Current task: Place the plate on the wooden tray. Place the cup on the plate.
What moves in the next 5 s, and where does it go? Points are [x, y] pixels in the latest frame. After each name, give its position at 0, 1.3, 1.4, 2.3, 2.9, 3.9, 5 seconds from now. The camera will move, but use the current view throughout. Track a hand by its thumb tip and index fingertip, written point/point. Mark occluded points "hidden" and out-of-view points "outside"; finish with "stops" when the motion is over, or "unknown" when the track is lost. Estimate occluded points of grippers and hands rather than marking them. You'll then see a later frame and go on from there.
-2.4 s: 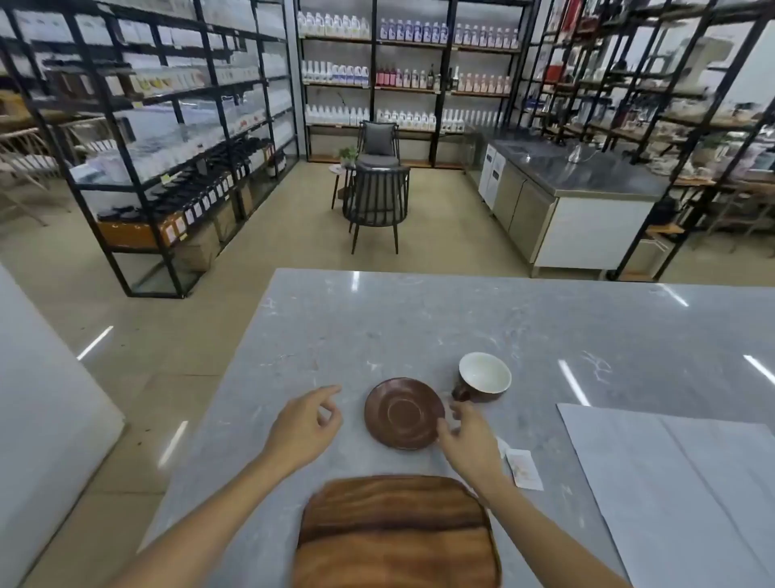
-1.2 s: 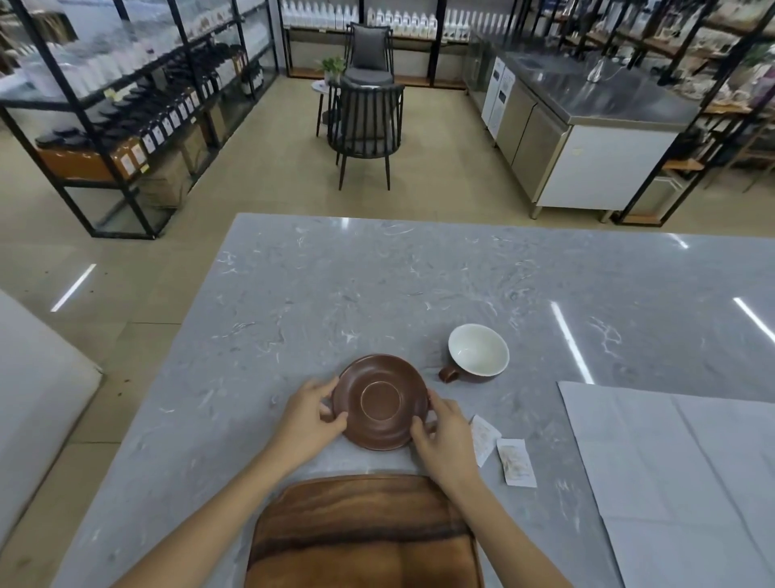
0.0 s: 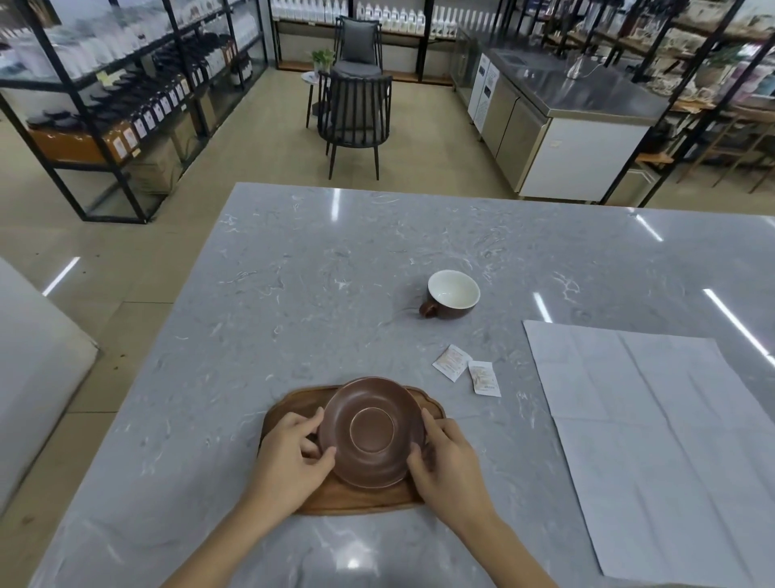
brown saucer: [372, 432] [366, 436] [366, 435] [361, 454] stops
brown cup with white interior: [452, 295] [452, 295] [452, 295] [452, 295] [452, 292] [447, 293] [382, 394]
left hand: [332, 451]/[322, 405] [328, 453]/[321, 413] [330, 452]/[320, 415] [392, 297]/[397, 289] [416, 290]/[452, 269] [424, 310]/[448, 272] [359, 434]/[385, 351]
right hand: [412, 448]/[410, 406] [407, 452]/[404, 411] [407, 451]/[404, 409] [451, 339]/[447, 336] [421, 311]/[417, 317] [447, 333]/[443, 337] [388, 458]/[383, 473]

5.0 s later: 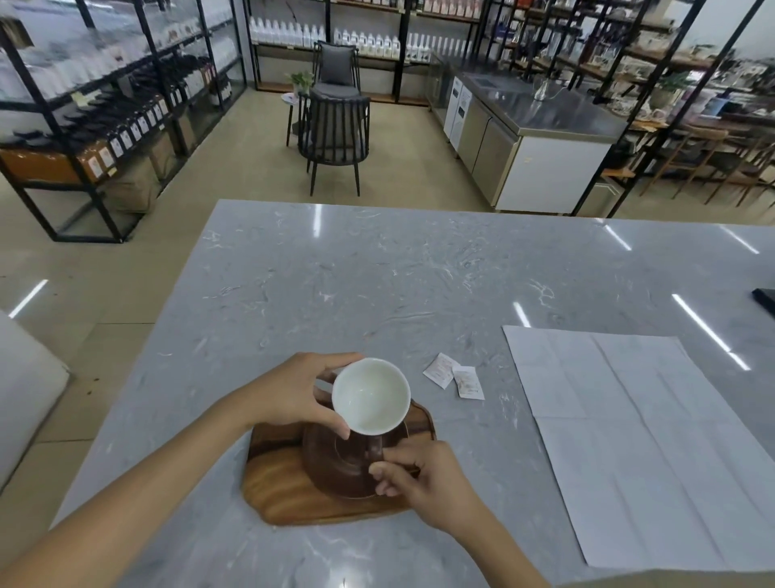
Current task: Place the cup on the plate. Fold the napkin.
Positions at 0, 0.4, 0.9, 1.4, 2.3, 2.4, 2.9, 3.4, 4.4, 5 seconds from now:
brown cup with white interior: [371, 399] [363, 428] stops
white napkin: [648, 434] [648, 434] [648, 434] [648, 434] [648, 434] [648, 434] [648, 434] [648, 434] [648, 434] [634, 401]
left hand: [349, 439]/[372, 357] [338, 467]/[367, 393] [341, 468]/[347, 383] [346, 468]/[326, 397] [343, 470]/[332, 406] [343, 468]/[332, 406] [341, 468]/[332, 403] [374, 383]/[390, 351] [648, 583]/[639, 543] [640, 418]/[656, 422]
right hand: [378, 462]/[374, 477] [367, 494]/[360, 501] [375, 490]/[371, 488] [383, 449]/[388, 409] [382, 450]/[388, 408] [382, 450]/[387, 407] [383, 452]/[390, 408] [463, 434]/[455, 413] outside/[712, 514] outside

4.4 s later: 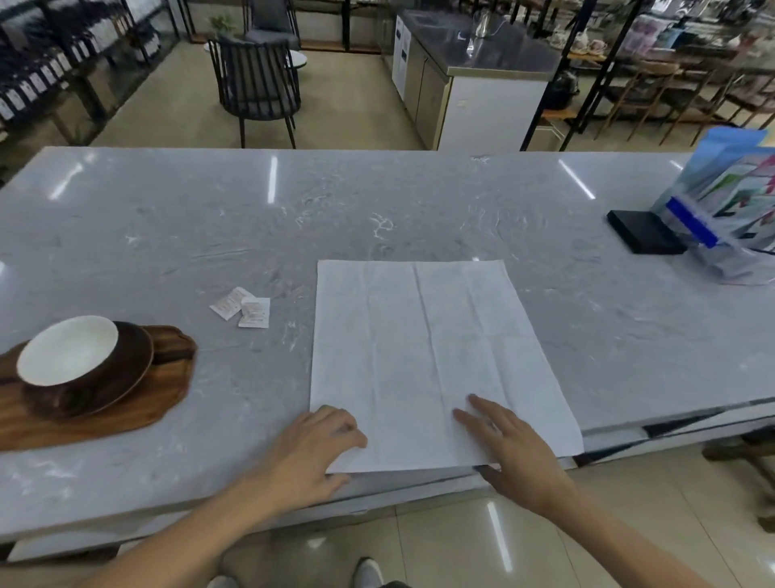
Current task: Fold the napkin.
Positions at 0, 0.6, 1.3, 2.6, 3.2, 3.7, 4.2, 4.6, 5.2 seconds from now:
white napkin: [432, 358] [419, 320] [405, 205] [390, 394] [393, 404] [386, 395] [371, 341] [363, 321] [357, 321]
left hand: [355, 476]/[367, 444] [303, 316]/[304, 316] [219, 16]/[219, 1] [256, 344]/[261, 334] [313, 459]/[316, 407] [277, 456]/[287, 448] [213, 340]/[228, 332] [199, 331]/[199, 319] [167, 304]/[171, 288]
right hand: [475, 480]/[459, 414] [551, 313]/[547, 314] [635, 50]/[625, 60] [519, 324]/[512, 317] [471, 408]/[474, 376] [508, 446]/[495, 424] [538, 272]/[535, 271] [529, 249]/[526, 247] [541, 255]/[531, 261]

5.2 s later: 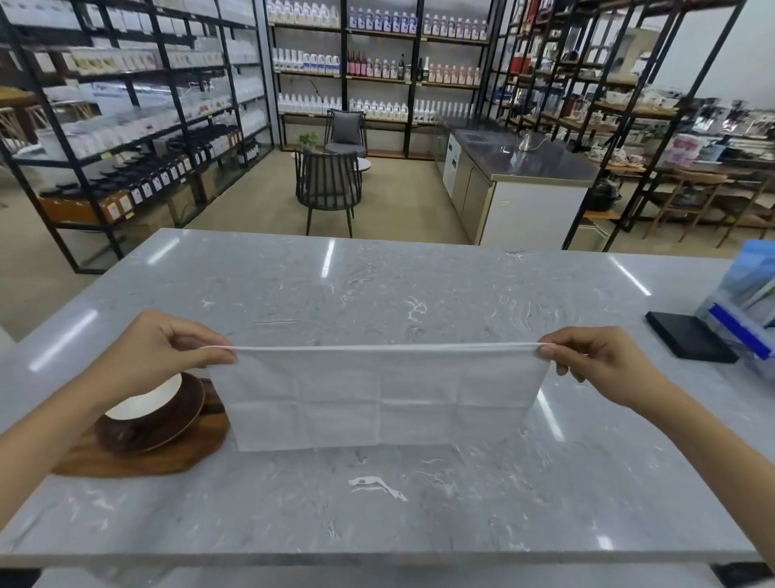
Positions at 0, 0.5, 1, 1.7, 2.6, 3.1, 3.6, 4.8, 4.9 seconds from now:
white napkin: [380, 394] [395, 379] [457, 362] [463, 364] [411, 426] [401, 412] [397, 389] [395, 440] [396, 442]
left hand: [228, 360]/[233, 347] [246, 351]/[251, 345] [288, 407]/[287, 407] [459, 225]/[450, 229] [361, 298]/[362, 294] [362, 287]/[361, 282] [350, 294]/[355, 287] [338, 443]/[343, 443] [335, 469]/[341, 469]
right hand: [546, 350]/[538, 355] [550, 336]/[543, 344] [534, 243]/[522, 236] [521, 297]/[519, 267] [462, 295]/[467, 307] [456, 299]/[460, 302] [444, 301]/[449, 294] [465, 449]/[460, 442] [463, 475]/[456, 469]

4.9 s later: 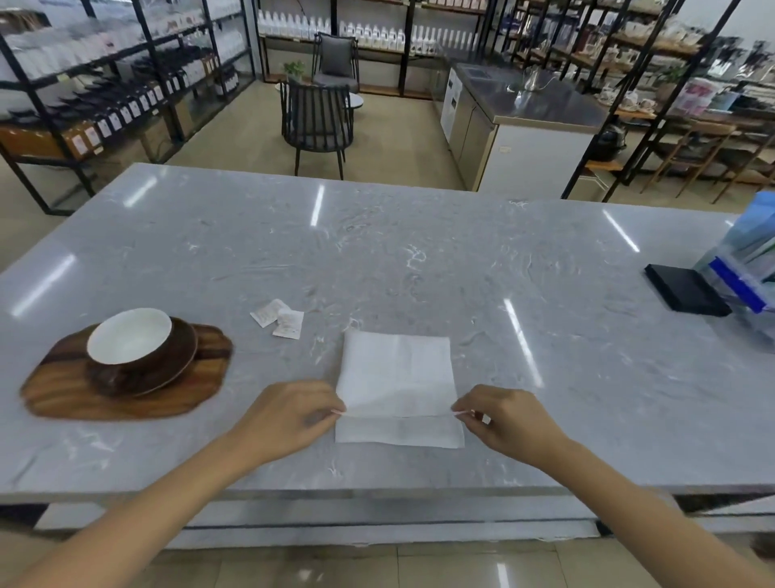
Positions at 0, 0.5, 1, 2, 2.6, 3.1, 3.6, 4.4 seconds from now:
white napkin: [398, 388] [399, 391] [402, 388] [402, 394] [379, 332] [385, 292] [404, 234] [385, 351]
left hand: [337, 414]/[343, 413] [344, 451]/[351, 444] [348, 440]/[355, 441] [363, 342]/[357, 322] [339, 296]/[338, 290] [332, 233]/[337, 241] [328, 168]/[339, 175] [331, 352]/[333, 363]
right hand: [463, 419]/[457, 413] [473, 435]/[466, 429] [475, 438]/[472, 430] [438, 346]/[444, 318] [440, 306]/[443, 311] [453, 265]/[451, 267] [495, 191]/[486, 195] [458, 385]/[446, 373]

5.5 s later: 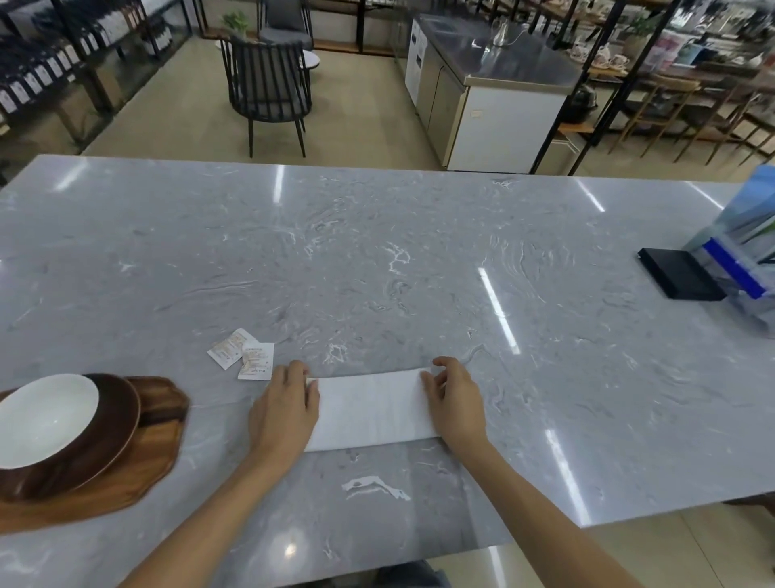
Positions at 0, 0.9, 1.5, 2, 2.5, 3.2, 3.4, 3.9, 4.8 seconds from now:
white napkin: [371, 410] [374, 400] [379, 397] [381, 386] [382, 408] [382, 418] [381, 423] [382, 430] [383, 429]
left hand: [310, 388]/[303, 385] [340, 442]/[342, 421] [366, 361]/[367, 315] [365, 337]/[367, 329] [350, 409]/[371, 379] [369, 447]/[372, 430] [368, 458]/[367, 438] [363, 467]/[361, 457] [374, 431]/[371, 384]
right hand: [429, 374]/[437, 363] [396, 349]/[398, 316] [402, 355]/[407, 322] [406, 338]/[406, 330] [413, 413]/[403, 393] [412, 447]/[397, 425] [407, 455]/[396, 434] [395, 469]/[398, 453] [390, 435]/[405, 393]

